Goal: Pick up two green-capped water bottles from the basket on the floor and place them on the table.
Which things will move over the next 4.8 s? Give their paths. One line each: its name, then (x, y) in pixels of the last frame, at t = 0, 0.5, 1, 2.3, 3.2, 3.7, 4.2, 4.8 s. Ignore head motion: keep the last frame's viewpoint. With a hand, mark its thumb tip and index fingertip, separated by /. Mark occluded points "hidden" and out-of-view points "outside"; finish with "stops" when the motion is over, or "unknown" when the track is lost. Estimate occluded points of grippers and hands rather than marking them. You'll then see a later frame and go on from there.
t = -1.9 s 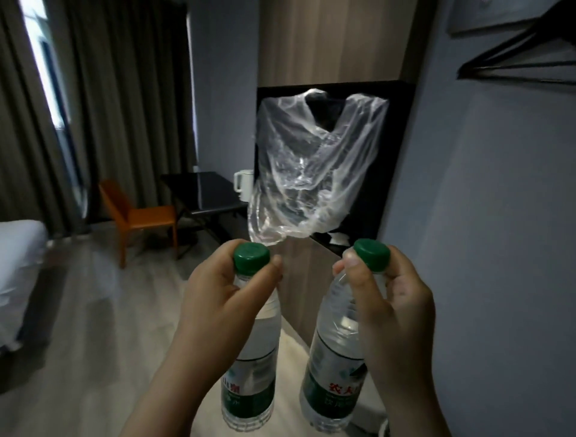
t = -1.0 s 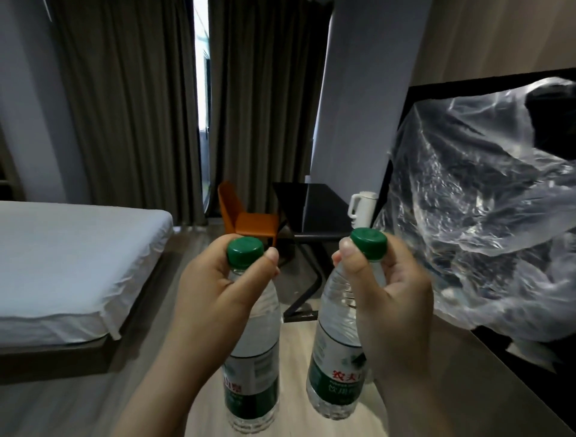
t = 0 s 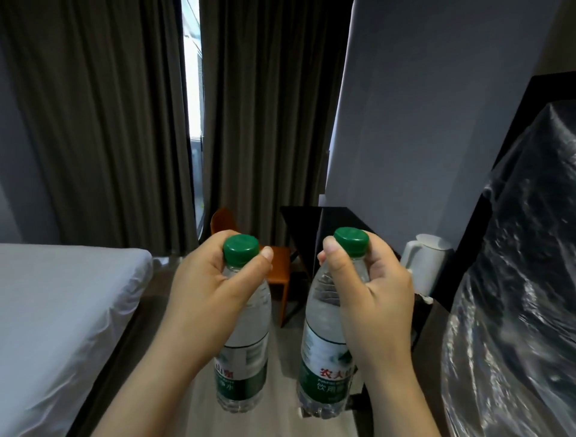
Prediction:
green-capped water bottle: (242, 326) (244, 222) (246, 187) (287, 165) (308, 185) (319, 191) stops
green-capped water bottle: (334, 326) (290, 226) (279, 194) (303, 174) (323, 193) (329, 203) stops
left hand: (270, 248)/(263, 262) (258, 181)/(255, 192) (256, 165)/(256, 171) (296, 161)/(294, 164) (312, 188)/(313, 186) (323, 192)/(322, 192) stops
right hand: (331, 243)/(325, 251) (285, 182)/(284, 189) (276, 164)/(276, 170) (304, 159)/(304, 161) (322, 186)/(324, 183) (329, 196)/(332, 195) stops

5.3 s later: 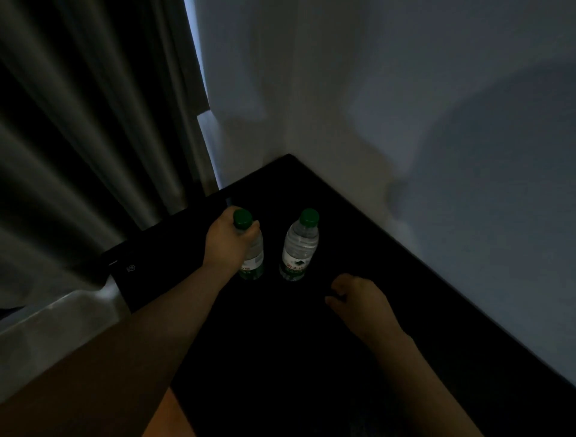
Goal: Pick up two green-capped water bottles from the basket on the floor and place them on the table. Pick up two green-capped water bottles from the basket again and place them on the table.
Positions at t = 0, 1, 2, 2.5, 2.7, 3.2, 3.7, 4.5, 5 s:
green-capped water bottle: (248, 247) (185, 373) hidden hidden hidden hidden hidden hidden hidden
left hand: (256, 222)/(249, 220) outside unknown
right hand: (326, 295)/(333, 287) outside unknown

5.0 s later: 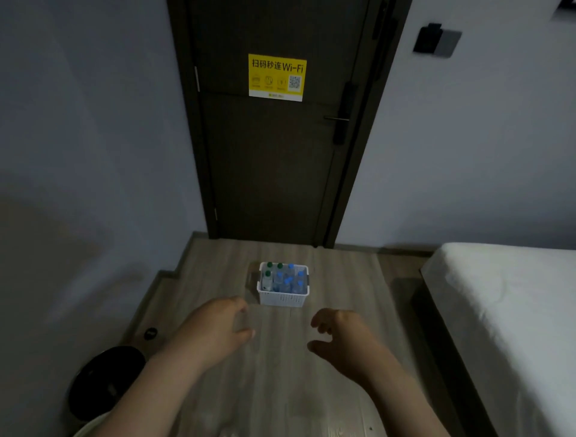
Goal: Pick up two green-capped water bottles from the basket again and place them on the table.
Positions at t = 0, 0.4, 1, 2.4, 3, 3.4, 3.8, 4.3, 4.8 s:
green-capped water bottle: (267, 280) (267, 280) (267, 280) (267, 280) (270, 279) (269, 279) (267, 268) (266, 228) (268, 181)
green-capped water bottle: (279, 271) (279, 271) (279, 271) (279, 271) (279, 270) (279, 269) (280, 259) (287, 223) (293, 179)
left hand: (258, 327)/(251, 310) (262, 233)/(260, 228) (273, 201)/(270, 199) (268, 263)/(266, 261) (271, 275)/(269, 271) (270, 275)/(268, 271) (268, 264)/(267, 260) (266, 222)/(264, 223) (270, 177)/(267, 171)
right hand: (306, 343)/(307, 321) (296, 251)/(299, 242) (302, 210)/(302, 207) (280, 260)/(281, 257) (278, 268)/(279, 265) (280, 267)/(281, 265) (282, 258)/(283, 255) (288, 220)/(289, 217) (293, 174)/(293, 169)

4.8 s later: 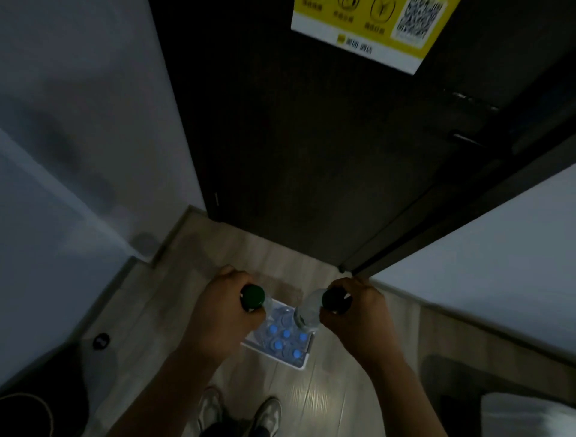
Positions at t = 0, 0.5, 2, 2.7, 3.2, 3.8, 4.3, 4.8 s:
green-capped water bottle: (256, 305) (205, 296) hidden hidden hidden hidden hidden hidden
green-capped water bottle: (317, 309) (294, 296) hidden hidden hidden hidden hidden hidden
left hand: (260, 310)/(255, 295) (218, 286)/(211, 267) unknown
right hand: (318, 310)/(324, 290) (299, 288)/(304, 266) unknown

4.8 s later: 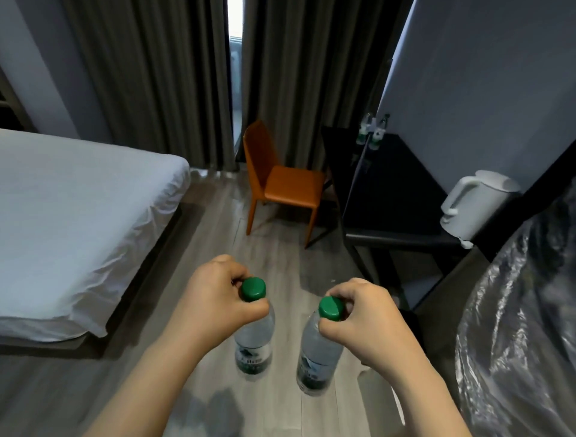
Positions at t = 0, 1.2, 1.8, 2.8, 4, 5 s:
green-capped water bottle: (254, 330) (279, 135) (293, 107) (330, 101) (345, 109) (344, 113)
green-capped water bottle: (320, 348) (307, 135) (310, 113) (343, 106) (357, 110) (354, 114)
left hand: (262, 300)/(249, 297) (285, 128)/(280, 123) (297, 105)/(295, 99) (335, 99)/(333, 97) (349, 108)/(348, 106) (347, 110)/(346, 109)
right hand: (323, 319)/(323, 309) (310, 131)/(311, 125) (314, 111)/(316, 107) (346, 105)/(348, 102) (359, 110)/(362, 107) (357, 112)/(359, 111)

